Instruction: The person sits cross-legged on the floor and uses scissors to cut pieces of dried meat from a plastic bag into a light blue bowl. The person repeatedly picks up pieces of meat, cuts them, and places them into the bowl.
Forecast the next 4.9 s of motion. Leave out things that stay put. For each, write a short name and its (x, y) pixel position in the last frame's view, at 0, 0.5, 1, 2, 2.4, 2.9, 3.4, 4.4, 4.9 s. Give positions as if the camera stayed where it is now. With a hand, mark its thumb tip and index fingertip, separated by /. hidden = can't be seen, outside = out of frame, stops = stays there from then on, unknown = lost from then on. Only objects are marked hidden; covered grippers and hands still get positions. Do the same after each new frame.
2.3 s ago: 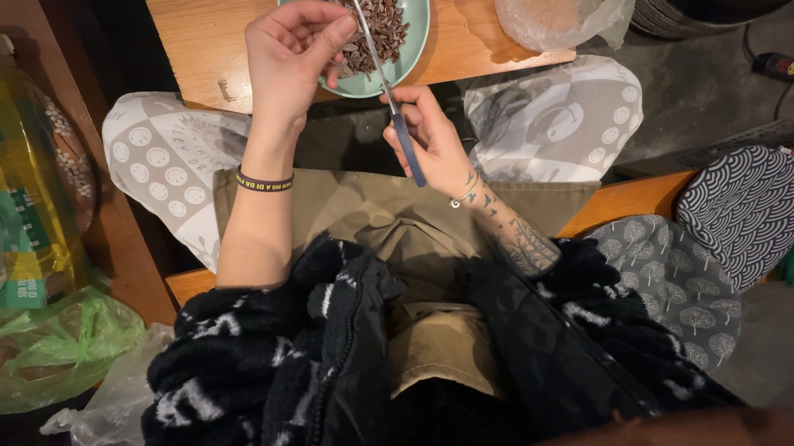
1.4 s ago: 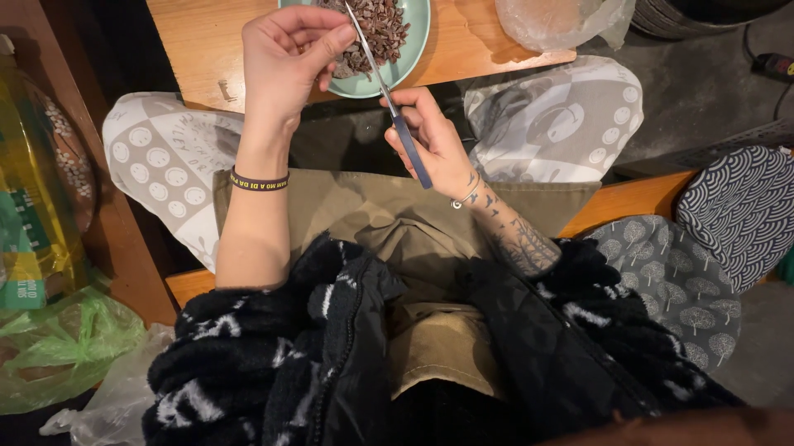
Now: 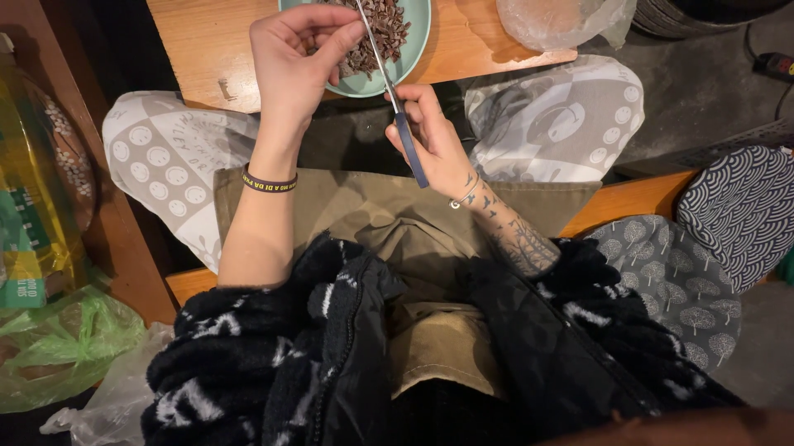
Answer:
blue-handled scissors: (396, 104) (421, 92) (426, 88) (403, 103) (401, 102) (417, 92) (417, 90) (407, 99) (414, 92)
left hand: (362, 22)/(358, 19) outside outside (362, 14)/(353, 7) (366, 19)/(345, 11) unknown
right hand: (388, 128)/(391, 99) (418, 112)/(414, 93) (422, 109)/(418, 86) (400, 127)/(396, 97) (396, 127)/(394, 101) (417, 114)/(407, 96) (416, 113)/(409, 89) (408, 122)/(402, 95) (415, 114)/(406, 97)

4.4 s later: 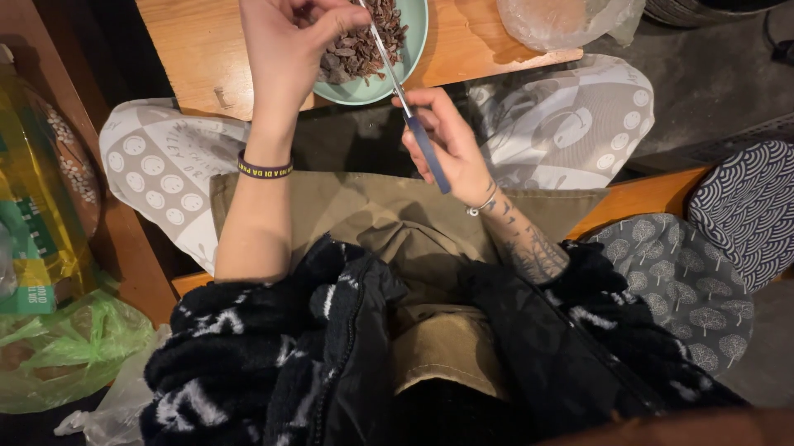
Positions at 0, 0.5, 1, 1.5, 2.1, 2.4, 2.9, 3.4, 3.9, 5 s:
piece of dried meat: hidden hidden hidden hidden (364, 26) (365, 27) (361, 27) (365, 30) (363, 22) (383, 28)
left hand: (376, 5)/(354, 12) (353, 12)/(347, 12) (297, 17)/(282, 3) (324, 12)/(319, 2) (363, 33)/(361, 26) (365, 35)/(360, 22) (359, 28)/(357, 25) (359, 26)/(361, 21) (361, 22)/(354, 20) (385, 32)/(374, 28)

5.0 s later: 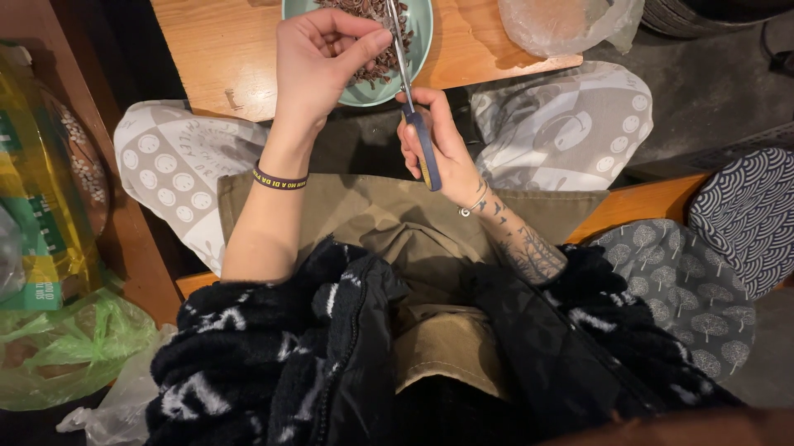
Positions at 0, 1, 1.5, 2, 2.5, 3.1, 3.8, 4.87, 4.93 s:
piece of dried meat: (388, 32) (375, 34) (375, 32) (365, 16) (368, 26) (380, 17) (377, 31) stops
left hand: (390, 36)/(380, 32) (376, 36)/(368, 38) (375, 32)/(371, 26) (361, 27)/(355, 12) (368, 36)/(362, 25) (373, 25)/(364, 6) (375, 34)/(369, 29) (373, 26)/(352, 28) (372, 23)/(348, 31)

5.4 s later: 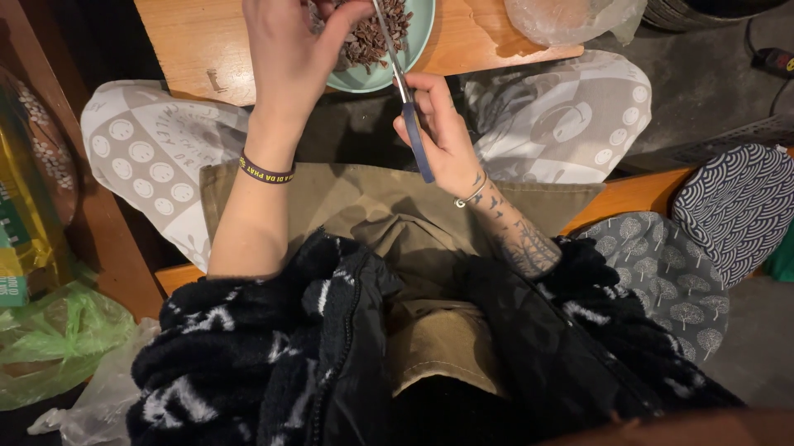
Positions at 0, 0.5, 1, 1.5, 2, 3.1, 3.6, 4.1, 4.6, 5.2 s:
piece of dried meat: hidden hidden outside (380, 7) (381, 2) (378, 2) (379, 2) (384, 3) (383, 14) (378, 13)
left hand: outside/(331, 6) (327, 25)/(314, 16) outside (377, 9)/(371, 12) (376, 4)/(374, 12) (371, 6)/(371, 9) (374, 4)/(377, 21) (380, 8)/(384, 18) (381, 14)/(376, 21) (375, 11)/(376, 8)
right hand: (397, 120)/(400, 84) (411, 110)/(399, 88) (408, 120)/(403, 83) (407, 120)/(403, 85) (405, 116)/(400, 87) (403, 117)/(402, 89) stops

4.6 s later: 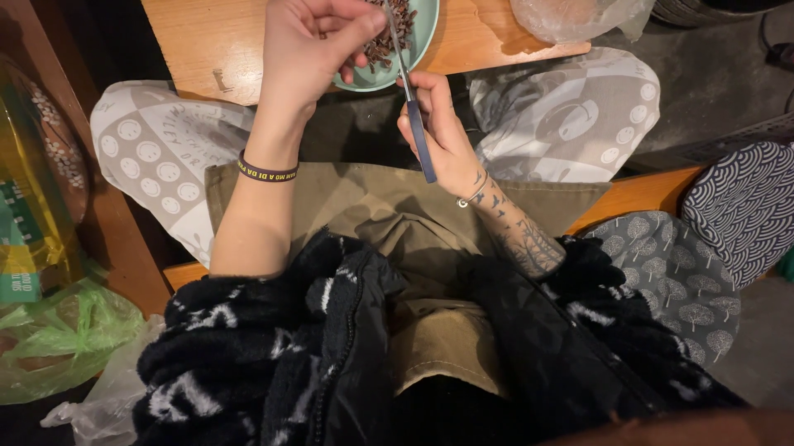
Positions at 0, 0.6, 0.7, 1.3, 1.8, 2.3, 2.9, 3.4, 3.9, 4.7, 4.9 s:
blue-handled scissors: (409, 97) (408, 98) (408, 97) (408, 98) (407, 98) (407, 100) (408, 96) (410, 96) (409, 99) (423, 87) (422, 86)
piece of dried meat: (386, 14) (381, 13) (377, 10) (374, 8) (381, 9) (373, 1) outside (377, 3) (371, 8) hidden hidden
left hand: (383, 14)/(379, 21) (377, 11)/(378, 8) (378, 12)/(370, 7) (376, 10)/(367, 8) (378, 14)/(374, 11) (370, 9)/outside outside (375, 6)/(366, 1) (373, 7)/(358, 6) unknown
right hand: (399, 118)/(402, 84) (400, 117)/(397, 88) (400, 117)/(398, 88) (400, 118)/(398, 89) (400, 119)/(399, 86) (398, 124)/(400, 86) (400, 117)/(402, 85) (403, 118)/(402, 85) (403, 122)/(403, 89) (415, 108)/(417, 76) (415, 109)/(417, 75)

